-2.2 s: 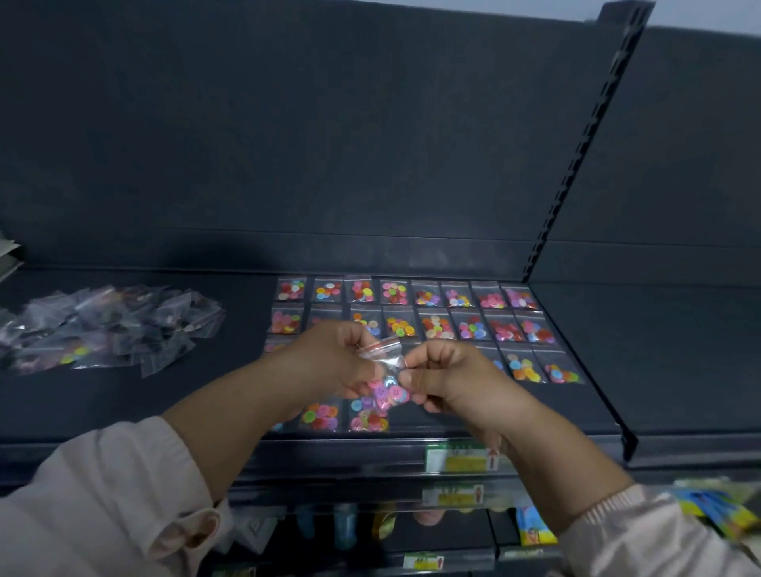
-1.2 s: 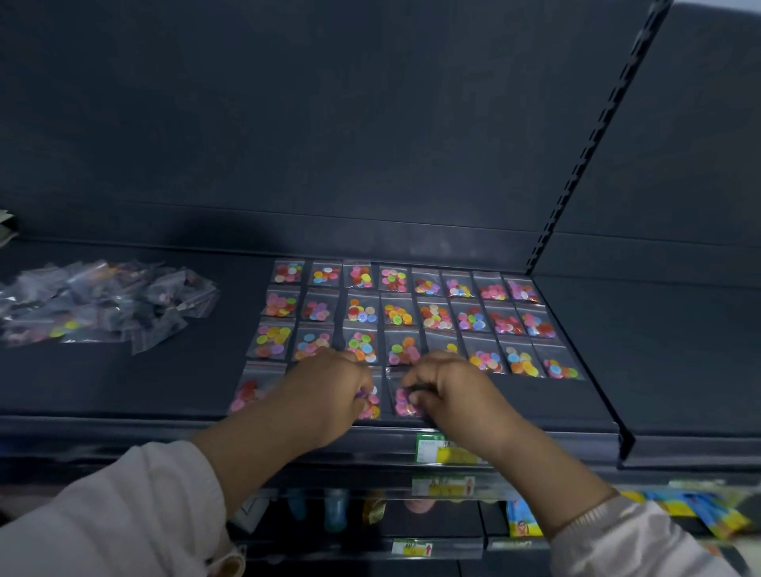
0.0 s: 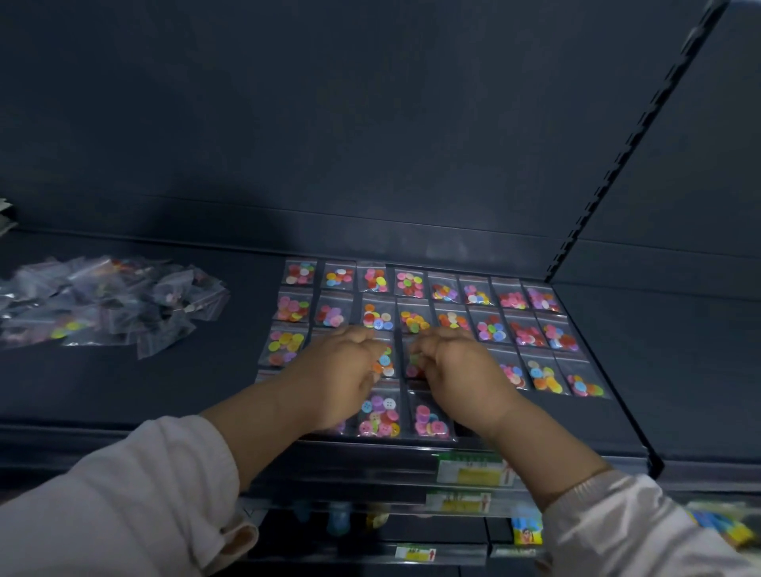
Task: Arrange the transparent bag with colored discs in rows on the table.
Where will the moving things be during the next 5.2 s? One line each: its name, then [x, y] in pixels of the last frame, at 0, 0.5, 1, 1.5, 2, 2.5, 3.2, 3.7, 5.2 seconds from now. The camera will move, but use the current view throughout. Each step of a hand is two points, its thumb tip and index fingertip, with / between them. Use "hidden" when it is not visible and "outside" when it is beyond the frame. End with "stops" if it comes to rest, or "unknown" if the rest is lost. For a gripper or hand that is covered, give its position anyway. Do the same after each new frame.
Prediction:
clear bag of orange, red and blue discs: hidden hidden hidden hidden [119, 265] [100, 237] [120, 237] [115, 274] [335, 304]
clear bag of pink, blue and yellow discs: hidden hidden hidden hidden hidden hidden hidden [66, 319] [290, 304]
left hand: [382, 363]/[391, 336] [232, 321]/[235, 279] [73, 294]/[81, 270] [88, 239]/[94, 221] [114, 269]/[115, 265] [77, 255]/[91, 234] [69, 253]/[61, 246] [37, 284]/[36, 284] [283, 296]/[278, 289]
right hand: [429, 359]/[408, 350] [280, 317]/[277, 301] [141, 291]/[148, 278] [134, 267]/[131, 275] [117, 266]/[131, 259] [114, 235]/[109, 231] [131, 235]/[126, 236] [124, 273]/[115, 271] [340, 289]/[329, 289]

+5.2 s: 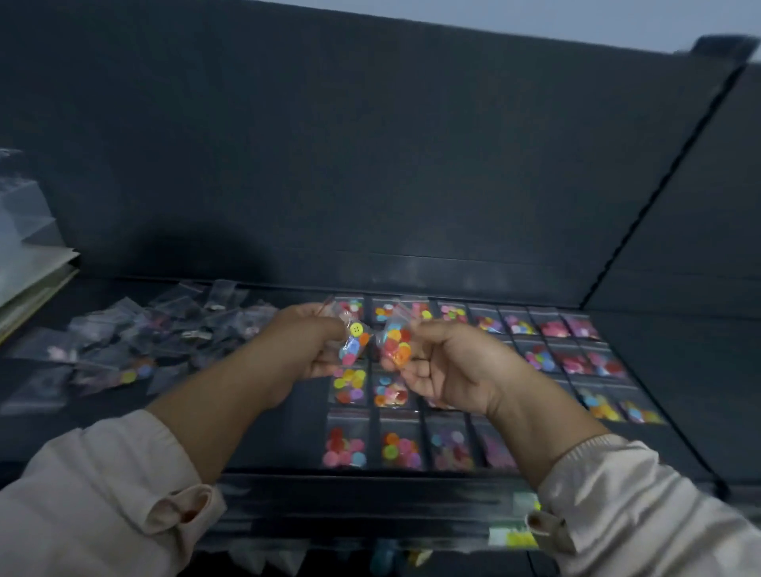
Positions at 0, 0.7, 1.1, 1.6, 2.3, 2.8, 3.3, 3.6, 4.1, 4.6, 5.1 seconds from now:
clear bag of orange, red and blue discs: [397, 340] [521, 371] [537, 367] [545, 370] [551, 373] [548, 365] [526, 370] [524, 374] [529, 387] [532, 432] [523, 442]
clear bag of pink, blue and yellow discs: [353, 341] [491, 380] [511, 383] [521, 385] [512, 391] [509, 396] [491, 383] [494, 381] [500, 396] [477, 403] [483, 393]
left hand: [346, 335]/[344, 328] [489, 375]/[493, 370] [533, 387]/[525, 378] [559, 389]/[543, 382] [540, 381]/[531, 379] [539, 391]/[530, 387] [518, 359]/[509, 356] [518, 361]/[514, 363] [546, 398]/[531, 382] [492, 384]/[497, 387] [502, 393]/[462, 359]
right hand: [401, 326]/[392, 326] [511, 375]/[528, 365] [536, 362]/[543, 361] [541, 369]/[550, 364] [540, 386]/[548, 367] [541, 366]/[551, 363] [533, 410]/[537, 378] [538, 423]/[530, 389] [541, 386]/[560, 378] [546, 431]/[553, 418] [537, 440]/[537, 411]

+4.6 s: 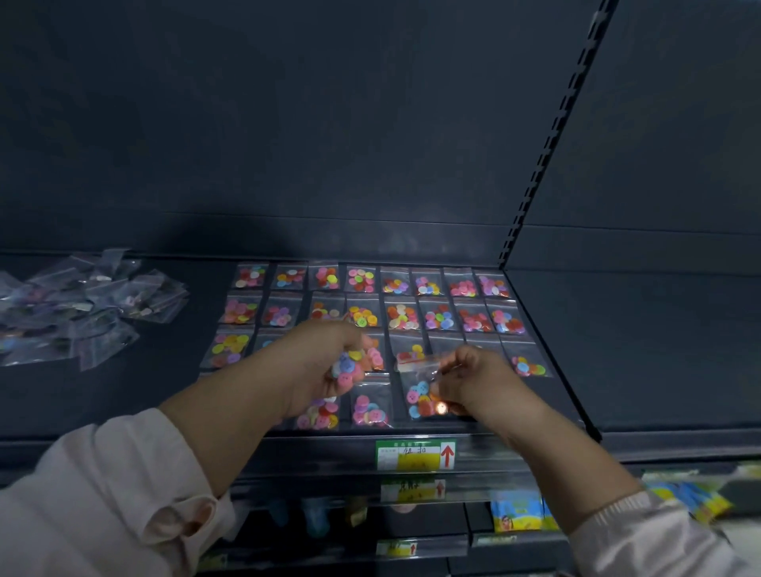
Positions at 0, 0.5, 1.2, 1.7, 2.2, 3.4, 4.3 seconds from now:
clear bag of orange, red and blue discs: [423, 391] [418, 402] stops
clear bag of pink, blue and yellow discs: [354, 363] [364, 353] [413, 357] [466, 395] [461, 404] hidden hidden
left hand: [367, 343]/[375, 346] [372, 351]/[349, 320] [425, 354]/[408, 325] [427, 386]/[431, 376] [423, 393]/[431, 392] [256, 343]/[260, 317] outside
right hand: [431, 389]/[435, 376] [423, 398]/[428, 370] [421, 356]/[424, 346] [482, 395]/[484, 383] [462, 408]/[460, 403] [302, 331]/[290, 301] [18, 344]/[6, 314]

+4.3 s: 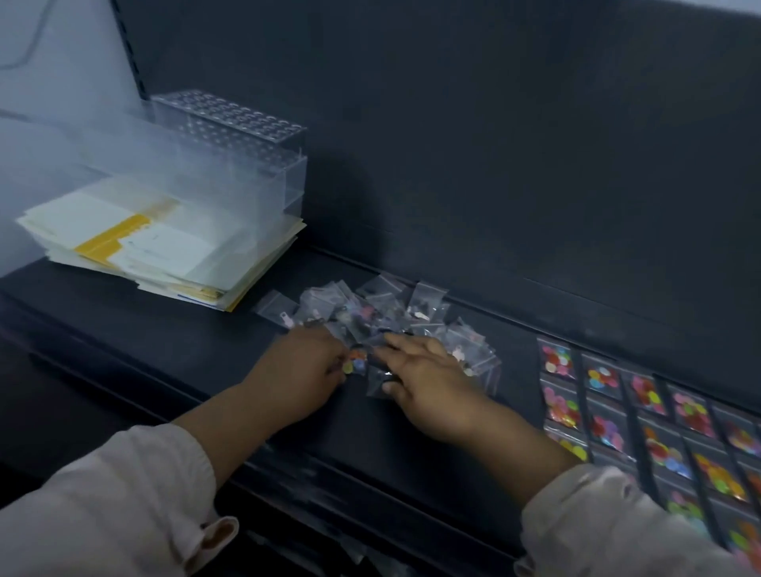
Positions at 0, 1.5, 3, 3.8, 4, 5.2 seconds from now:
clear bag of pink, red and green discs: hidden [356, 320] outside outside outside outside
clear bag of multicolored discs: [354, 362] [306, 290] outside outside outside outside
left hand: [347, 374]/[343, 364] [312, 303]/[326, 293] outside outside outside outside
right hand: [382, 380]/[369, 340] [359, 319]/[369, 315] outside outside outside outside

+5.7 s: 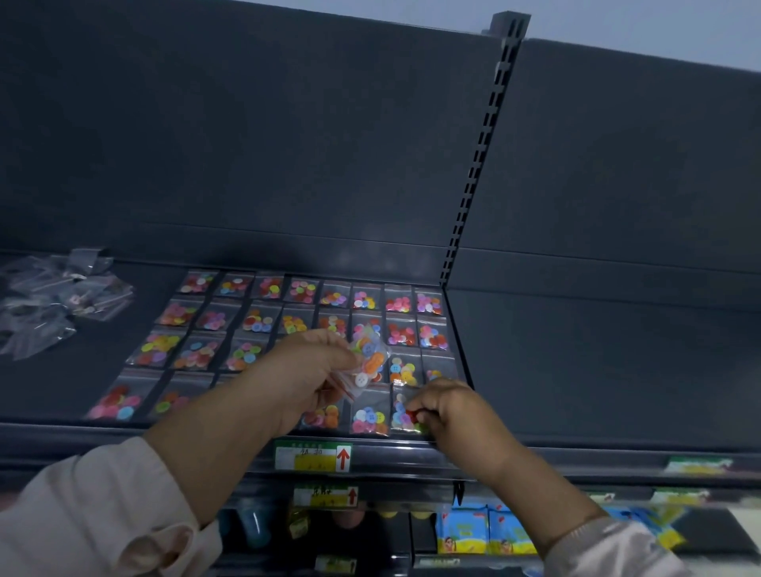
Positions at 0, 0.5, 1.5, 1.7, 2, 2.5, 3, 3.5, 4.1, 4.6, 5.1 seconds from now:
clear bag of multicolored discs: [365, 359] [378, 363] [442, 385] [453, 398] [453, 409] [444, 412] stops
left hand: [363, 361]/[355, 356] [374, 366]/[368, 359] [425, 362]/[422, 355] [400, 377]/[401, 378] [385, 391]/[387, 399] [372, 417]/[381, 427] [377, 414]/[384, 420] [435, 442]/[433, 410] [429, 394]/[421, 363] [426, 385]/[420, 356] [391, 398]/[394, 396]
right hand: [421, 404]/[407, 406] [430, 413]/[403, 408] [451, 392]/[450, 377] [464, 402]/[467, 390] [464, 409]/[468, 371] [455, 416]/[439, 420] [448, 415]/[437, 422] [443, 417]/[428, 409] [438, 379]/[428, 371] [446, 371]/[433, 363] [449, 413]/[440, 405]

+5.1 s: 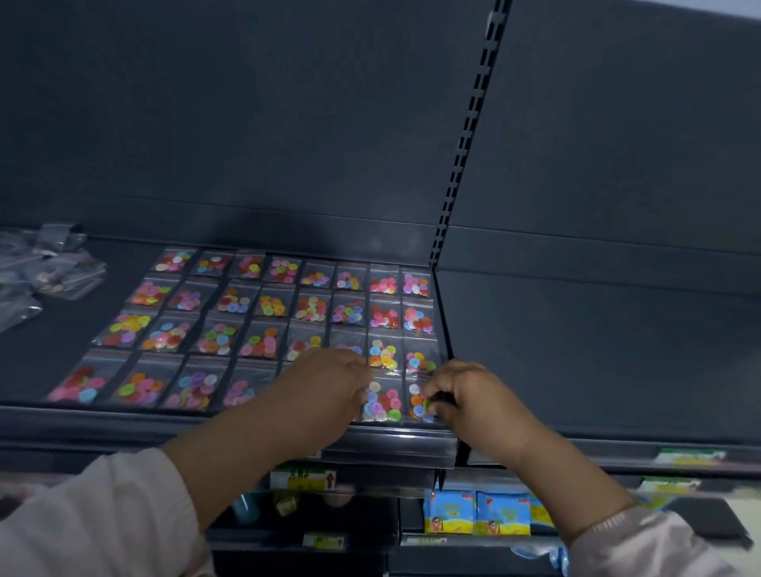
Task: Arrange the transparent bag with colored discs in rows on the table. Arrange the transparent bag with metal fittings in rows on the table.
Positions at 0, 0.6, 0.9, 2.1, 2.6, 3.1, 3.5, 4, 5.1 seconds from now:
clear bag of metal fittings: hidden hidden hidden outside outside outside [116, 281] [481, 386] [561, 327]
clear bag of metal fittings: hidden hidden hidden outside outside outside [127, 268] [544, 423] [610, 319]
left hand: [365, 384]/[370, 381] [214, 409]/[233, 380] [191, 426]/[203, 405] outside outside outside [105, 294]/[110, 267] [474, 406]/[453, 395] [570, 333]/[569, 324]
right hand: [428, 399]/[419, 391] [344, 390]/[321, 385] [284, 396]/[267, 394] outside/[5, 298] [14, 305]/[31, 301] [5, 284]/[8, 278] [136, 304]/[117, 277] [504, 407]/[517, 393] [584, 317]/[584, 303]

